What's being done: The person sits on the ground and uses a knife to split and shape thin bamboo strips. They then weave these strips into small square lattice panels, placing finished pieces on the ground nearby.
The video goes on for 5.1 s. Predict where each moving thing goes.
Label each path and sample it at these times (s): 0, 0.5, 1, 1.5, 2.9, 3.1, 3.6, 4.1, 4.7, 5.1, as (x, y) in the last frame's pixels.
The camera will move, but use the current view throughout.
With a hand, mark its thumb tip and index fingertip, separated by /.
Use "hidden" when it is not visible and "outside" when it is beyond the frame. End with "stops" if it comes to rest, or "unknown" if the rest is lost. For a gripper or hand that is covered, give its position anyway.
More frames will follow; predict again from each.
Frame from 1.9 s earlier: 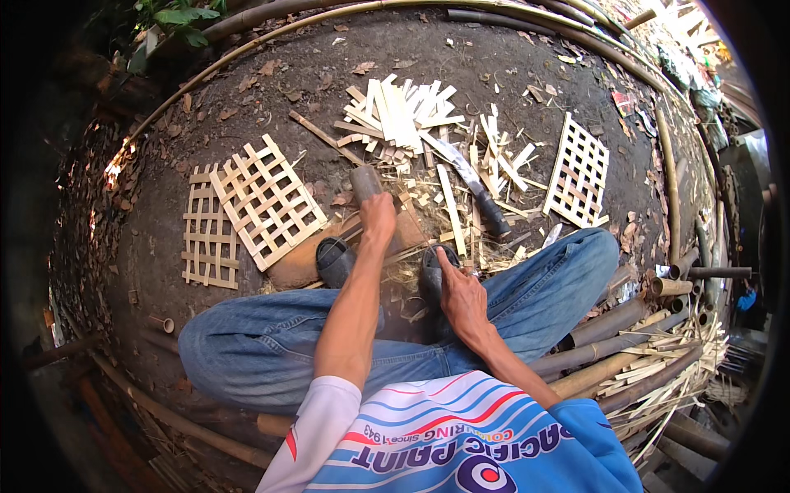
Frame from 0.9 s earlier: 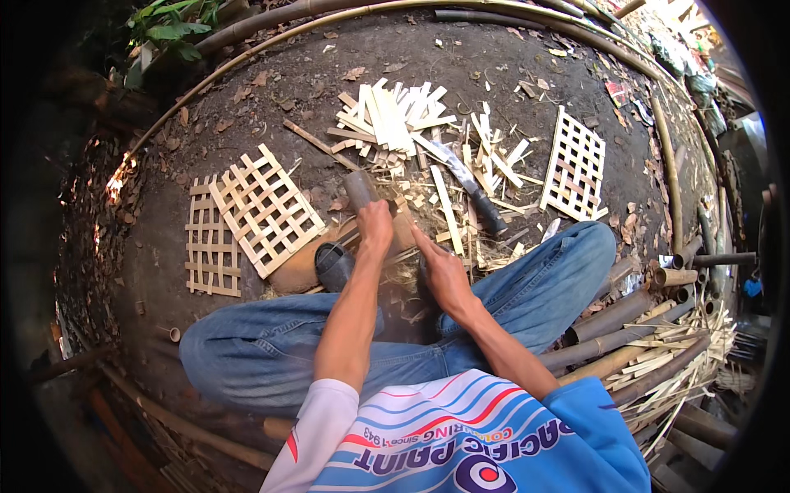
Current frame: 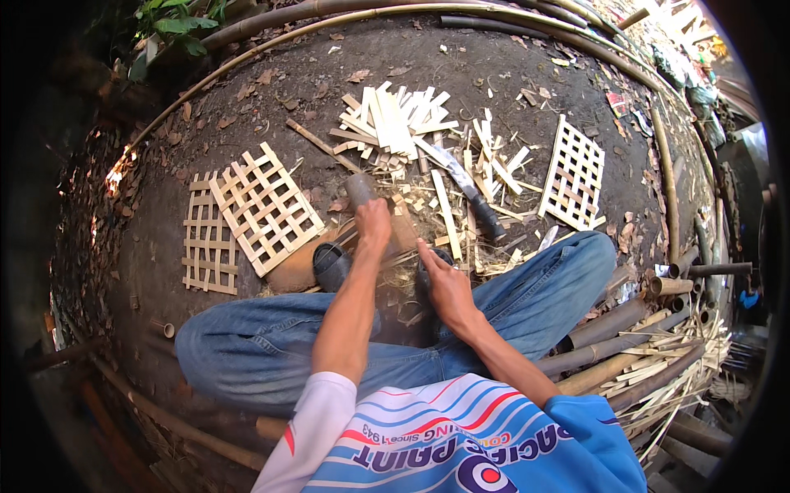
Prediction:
hand saw: (411, 224) (412, 227) (410, 216) (403, 210) (412, 222) (413, 222) (412, 218) (411, 223) stops
right hand: (438, 282)/(426, 240) (450, 288)/(435, 248) (442, 269)/(424, 229) (427, 256)/(416, 218) (428, 263)/(424, 239) (430, 263)/(426, 243) (427, 261)/(423, 237) (427, 262)/(425, 240) (429, 273)/(430, 251) (429, 280)/(429, 257)

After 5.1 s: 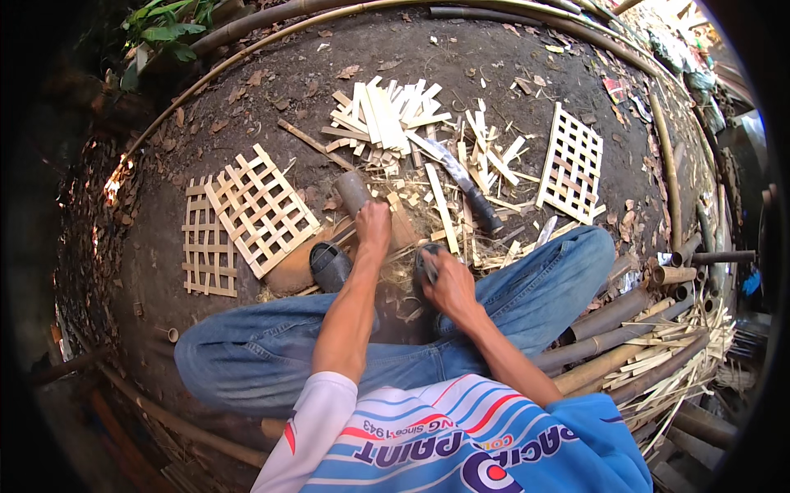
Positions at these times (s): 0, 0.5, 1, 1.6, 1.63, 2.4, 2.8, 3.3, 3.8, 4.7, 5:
hand saw: (409, 226) (406, 226) (409, 237) (412, 223) (412, 221) (419, 197) (422, 193) (414, 175) stops
bunch of thin bamboo strips: hidden hidden hidden hidden hidden hidden hidden hidden (388, 228) (402, 221) (406, 217)
left hand: (380, 214)/(382, 215) (379, 210)/(379, 213) (378, 213)/(379, 215) (379, 214)/(379, 214) (379, 214)/(379, 214) (385, 211)/(378, 206) (386, 209)/(379, 205) (403, 196)/(394, 191) (407, 198)/(404, 194) (409, 186)/(412, 182) (417, 185)/(419, 181)
right hand: (427, 279)/(426, 256) (428, 275)/(426, 251) (434, 288)/(433, 265) (424, 272)/(422, 252) (424, 273)/(422, 253) (450, 252)/(445, 223) (451, 235)/(444, 216) (405, 194)/(403, 195) (425, 202)/(425, 207) (419, 177)/(417, 184) (417, 171)/(415, 178)

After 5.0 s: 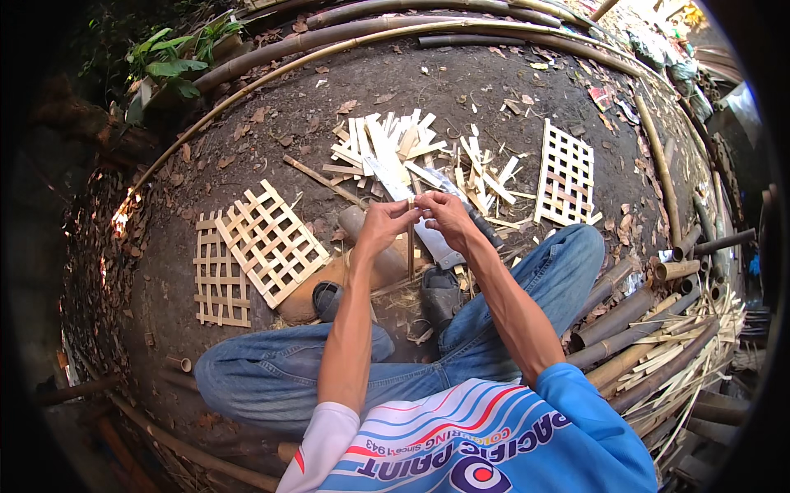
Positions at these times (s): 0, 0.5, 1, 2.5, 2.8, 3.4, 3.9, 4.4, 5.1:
bunch of thin bamboo strips: (410, 242) (414, 232) (384, 235) (394, 233) (406, 187) hidden hidden hidden hidden
left hand: (418, 211)/(419, 207) (404, 194)/(405, 191) (366, 205)/(354, 219) (389, 218)/(384, 220) (382, 213)/(383, 215) (388, 220)/(390, 221) (393, 225)/(396, 226) (396, 224)/(400, 226) (398, 228)/(405, 232)
right hand: (416, 198)/(415, 204) (431, 218)/(433, 226) (406, 255)/(406, 248) (403, 260)/(409, 258) (409, 213)/(412, 211) (408, 168)/(419, 168) (406, 172)/(414, 170) (410, 170)/(410, 170) (408, 175)/(414, 176)

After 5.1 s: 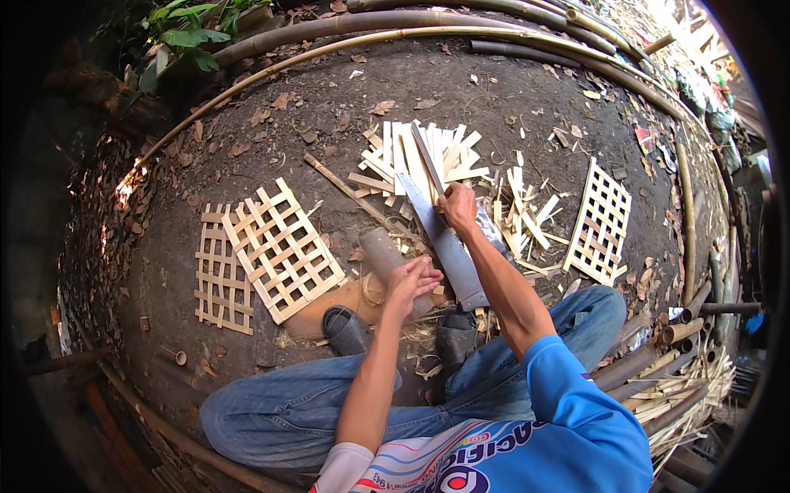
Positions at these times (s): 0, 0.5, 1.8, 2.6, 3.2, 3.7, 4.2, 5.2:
short half-round bamboo section: (394, 271) (395, 273) (397, 264) (398, 257) (398, 263) (401, 264) (395, 269) (396, 289)
dark flat bamboo strip: (428, 161) (425, 163) (428, 223) hidden hidden hidden (486, 219) (490, 229)
left hand: (426, 259)/(431, 261) (381, 249)/(388, 253) (402, 253)/(374, 242) (397, 249)/(381, 234) (398, 251)/(384, 233) (402, 252)/(387, 232) (407, 257)/(370, 234) (232, 246)/(230, 228)
right hand: (442, 196)/(448, 198) (445, 197)/(451, 195) (447, 265)/(449, 260) (440, 286)/(442, 283) (440, 286)/(440, 286) (442, 287)/(442, 285) (491, 250)/(491, 248) (459, 308)/(449, 310)

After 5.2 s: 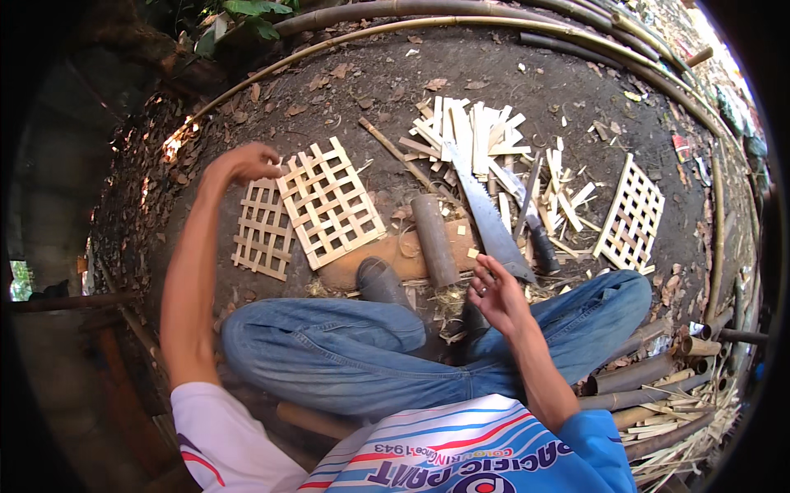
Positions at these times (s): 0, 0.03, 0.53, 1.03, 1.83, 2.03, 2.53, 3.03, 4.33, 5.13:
black-handled machete: (522, 203) (522, 203) (522, 203) (522, 203) (522, 203) (522, 203) (522, 203) (522, 203) (527, 200) (541, 223)
short half-round bamboo section: (434, 240) (434, 240) (434, 240) (434, 240) (434, 240) (437, 231) (449, 224) (453, 223) (436, 229) (436, 229)
longer half-round bamboo section: hidden hidden hidden (298, 260) (310, 244) (284, 228) (368, 231) (390, 224) (305, 270) (308, 263)
left hand: (285, 178)/(285, 165) (274, 184)/(275, 170) (300, 292)/(280, 279) (300, 304)/(281, 293) (297, 296)/(306, 296) (307, 282)/(322, 283) (352, 252)/(383, 261) (396, 263)/(400, 264) (306, 304)/(301, 306) (408, 182)/(398, 179)

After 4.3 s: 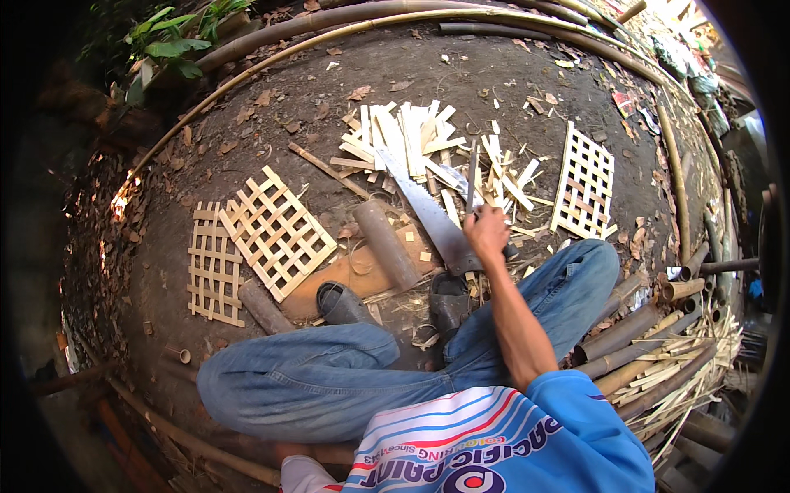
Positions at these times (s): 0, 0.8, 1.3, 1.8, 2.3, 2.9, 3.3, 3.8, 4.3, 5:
black-handled machete: (472, 197) (488, 219) (446, 214) (407, 212) (442, 218) (428, 233) (407, 238) (395, 250) (395, 258) (396, 258)
short half-round bamboo section: (386, 245) (386, 245) (396, 235) (390, 231) (388, 235) (363, 237) (361, 237) (367, 243) stops
left hand: (277, 344)/(273, 346) (349, 203)/(339, 202) (394, 214)/(381, 203) (389, 223)/(380, 216) (383, 221)/(381, 222) (355, 216)/(350, 221) (348, 218)/(351, 220) (354, 224)/(356, 224) stops
right hand: (470, 218)/(483, 210) (484, 240)/(482, 249) (446, 257)/(455, 252) (407, 266)/(414, 238) (438, 258)/(446, 255) (433, 269)/(446, 269) (419, 285)/(419, 280) (411, 299)/(419, 291) (408, 305)/(416, 295) (410, 305)/(420, 297)

